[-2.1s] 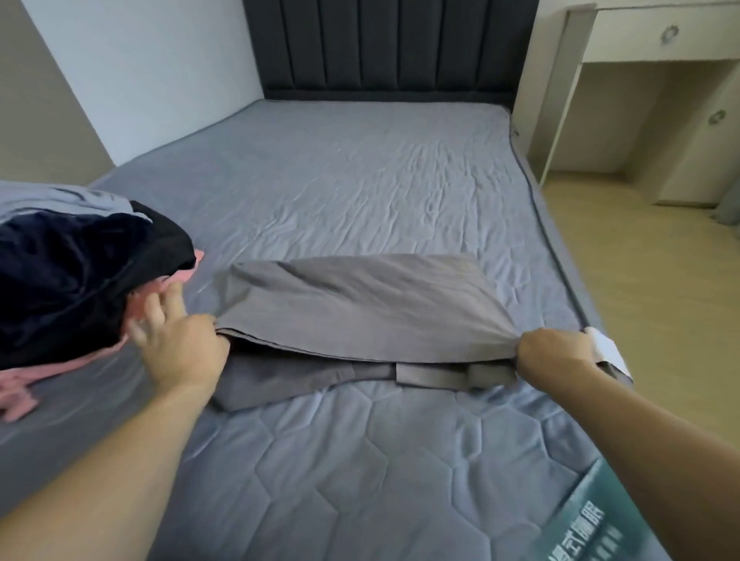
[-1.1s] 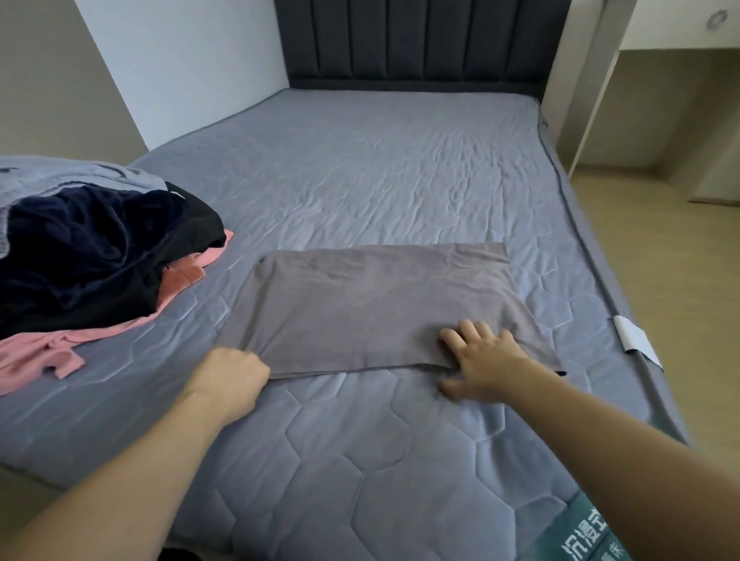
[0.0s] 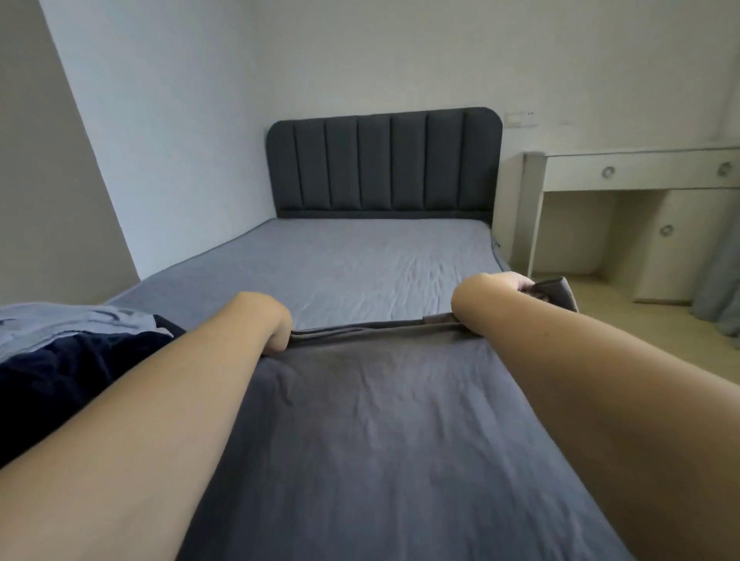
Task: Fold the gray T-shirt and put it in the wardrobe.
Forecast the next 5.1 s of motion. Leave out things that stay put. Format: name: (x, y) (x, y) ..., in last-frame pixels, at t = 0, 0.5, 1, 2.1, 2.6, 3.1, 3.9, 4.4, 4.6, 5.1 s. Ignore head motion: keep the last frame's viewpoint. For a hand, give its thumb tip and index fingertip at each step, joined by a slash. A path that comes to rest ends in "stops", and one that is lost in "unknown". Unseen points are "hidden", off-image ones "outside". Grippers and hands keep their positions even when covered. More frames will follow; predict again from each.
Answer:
dark gray T-shirt: (387, 428) (374, 475) (402, 466) (387, 456) (337, 494) (446, 414) (455, 451) (454, 451) (455, 446) (460, 464)
left hand: (265, 338)/(260, 341) (328, 423)/(321, 401) (242, 525)/(244, 517) (243, 491)/(214, 518) (246, 483)/(230, 482) (480, 476)/(477, 486) (512, 531)/(499, 524) (505, 528)/(490, 530) (518, 531)/(510, 533) (543, 543)/(554, 543)
right hand: (482, 313)/(487, 311) (408, 417)/(421, 393) (299, 460)/(312, 426) (272, 438)/(296, 403) (259, 385)/(255, 388) (466, 340)/(451, 342) (488, 381)/(490, 385) (465, 388)/(471, 398) (484, 378)/(485, 367) (507, 408)/(509, 415)

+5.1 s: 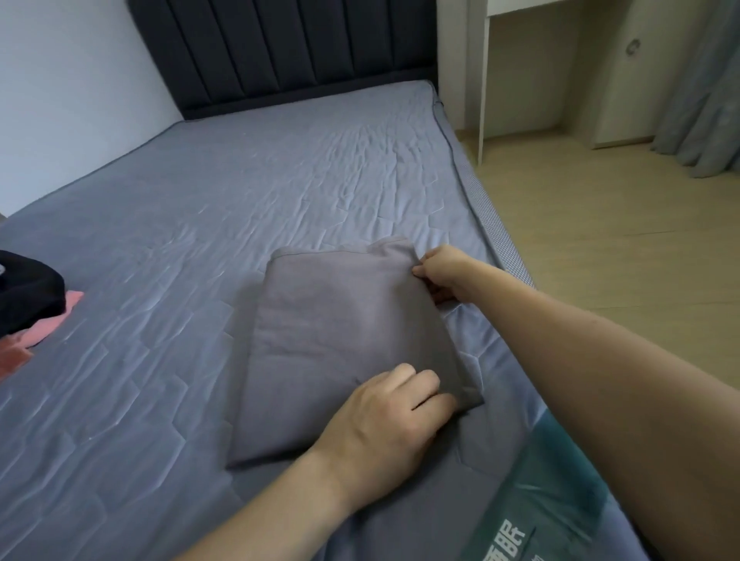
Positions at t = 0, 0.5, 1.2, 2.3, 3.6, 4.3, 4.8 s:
dark gray T-shirt: (347, 341) (352, 339) (376, 330) (355, 365) (103, 131) hidden hidden
left hand: (427, 408)/(439, 405) (451, 398)/(450, 401) (374, 347)/(380, 341) (354, 261)/(338, 273) (47, 88)/(65, 127) unknown
right hand: (416, 271)/(417, 278) (423, 271)/(424, 274) (417, 268)/(427, 259) (397, 281)/(432, 275) (232, 87)/(258, 114) unknown

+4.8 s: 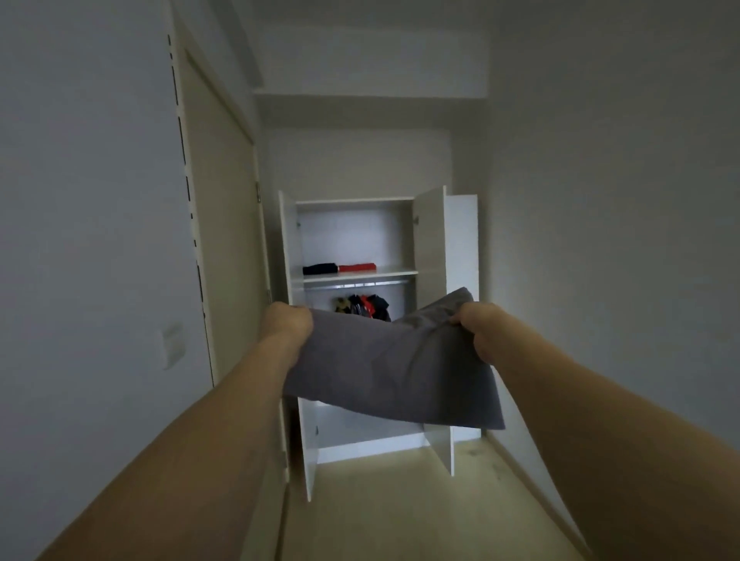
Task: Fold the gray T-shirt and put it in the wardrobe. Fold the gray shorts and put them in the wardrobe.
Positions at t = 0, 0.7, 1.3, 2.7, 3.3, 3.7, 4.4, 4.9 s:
dark gray T-shirt: (393, 364) (336, 275) (338, 258) (331, 268) (323, 267) hidden hidden hidden
left hand: (300, 309)/(296, 316) (308, 266)/(305, 269) (312, 246)/(308, 249) (318, 270)/(310, 269) (376, 267)/(377, 263) (421, 278)/(426, 272) (532, 345)/(549, 337) (686, 468)/(709, 467)
right hand: (454, 313)/(461, 316) (370, 268)/(375, 268) (352, 254)/(354, 257) (339, 271)/(344, 271) (391, 271)/(398, 266) (434, 287)/(445, 281) (547, 374)/(575, 368) outside

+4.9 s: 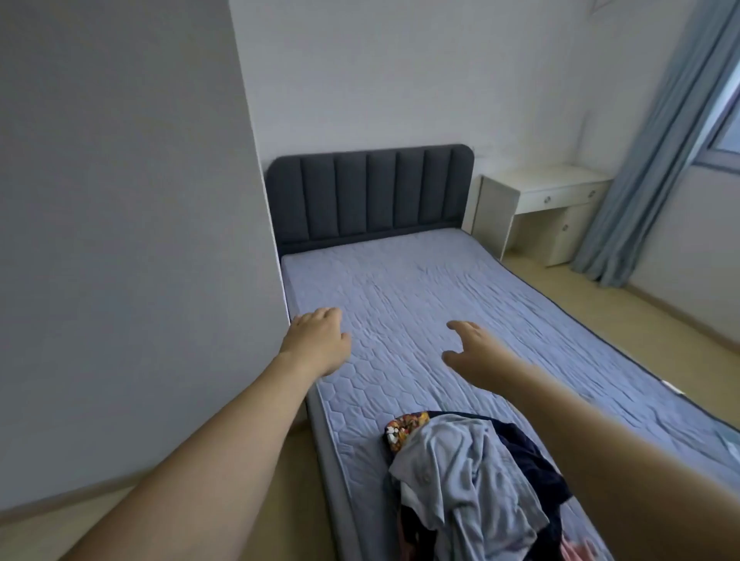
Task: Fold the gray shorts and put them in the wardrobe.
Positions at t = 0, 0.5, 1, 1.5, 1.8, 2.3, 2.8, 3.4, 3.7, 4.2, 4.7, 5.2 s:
light gray shorts: (468, 486) (468, 486) (452, 505) (496, 445) (569, 373) (679, 358) outside (608, 412) (552, 439) (545, 436) (591, 434) (586, 427)
left hand: (342, 329)/(336, 313) (463, 396)/(463, 403) (520, 473)/(500, 469) (515, 382)/(507, 383) (642, 260)/(639, 267) (724, 334)/(696, 326) unknown
right hand: (443, 350)/(449, 319) (543, 373)/(525, 360) (508, 438)/(487, 434) (514, 378)/(514, 385) (595, 311)/(592, 306) (731, 258)/(712, 261) outside (623, 335)/(616, 333) (568, 392)/(558, 378) (583, 394)/(572, 382) (631, 393)/(637, 402) (643, 426)/(639, 422)

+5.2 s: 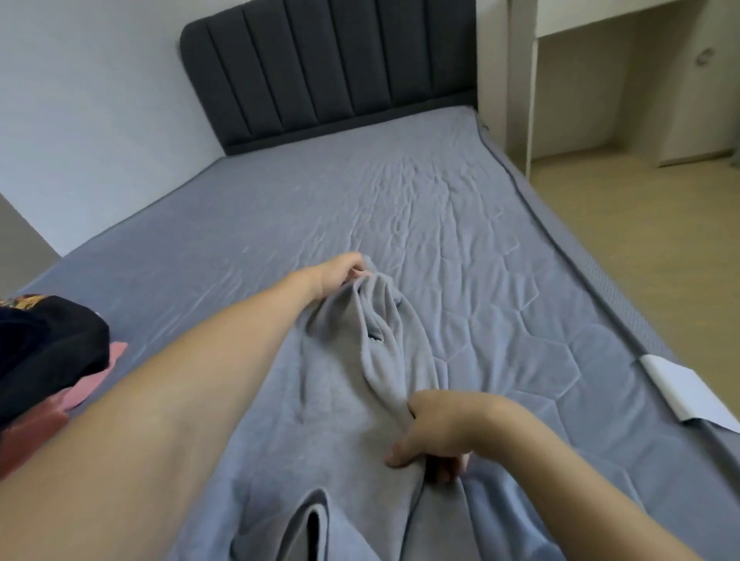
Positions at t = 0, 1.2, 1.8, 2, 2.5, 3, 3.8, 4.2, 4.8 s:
light gray shorts: (335, 422) (330, 439) (327, 446) (316, 437) (331, 493) (368, 479) (375, 492) (315, 446) (326, 352)
left hand: (368, 275)/(367, 293) (275, 372)/(241, 362) (254, 430)/(236, 392) outside/(274, 530) outside (380, 317)/(401, 312) (427, 360)/(405, 356) (306, 556)/(308, 539) (238, 326)/(214, 331)
right hand: (388, 461)/(413, 452) (433, 493)/(463, 508) (423, 490)/(480, 530) (393, 481)/(422, 452) (456, 444)/(441, 421) (466, 412)/(492, 410) (513, 510)/(511, 518) (468, 378)/(442, 371) (352, 285)/(400, 272)

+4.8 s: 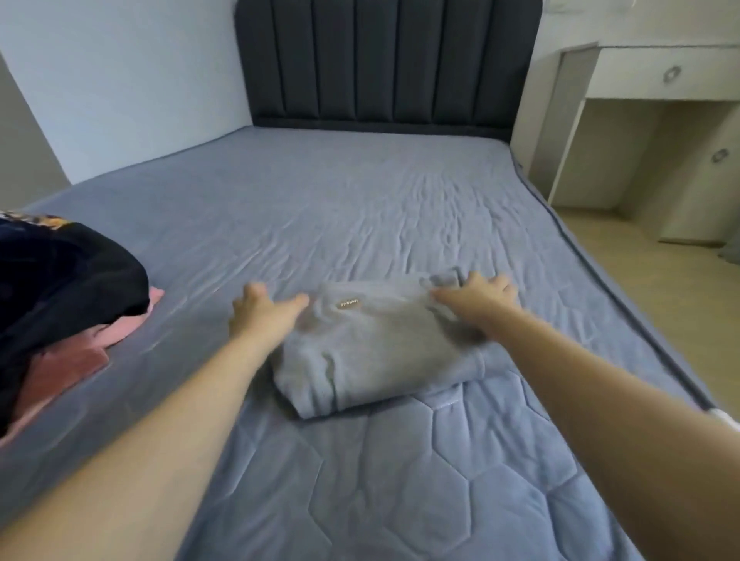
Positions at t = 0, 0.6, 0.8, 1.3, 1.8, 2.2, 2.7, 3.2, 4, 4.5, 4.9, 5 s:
light gray shorts: (387, 345) (377, 351) (368, 338) hidden hidden hidden hidden hidden hidden outside outside outside
left hand: (309, 300)/(272, 299) (334, 322)/(338, 330) (321, 314)/(326, 321) unknown
right hand: (430, 285)/(468, 283) (392, 289)/(411, 301) (388, 269)/(400, 274) unknown

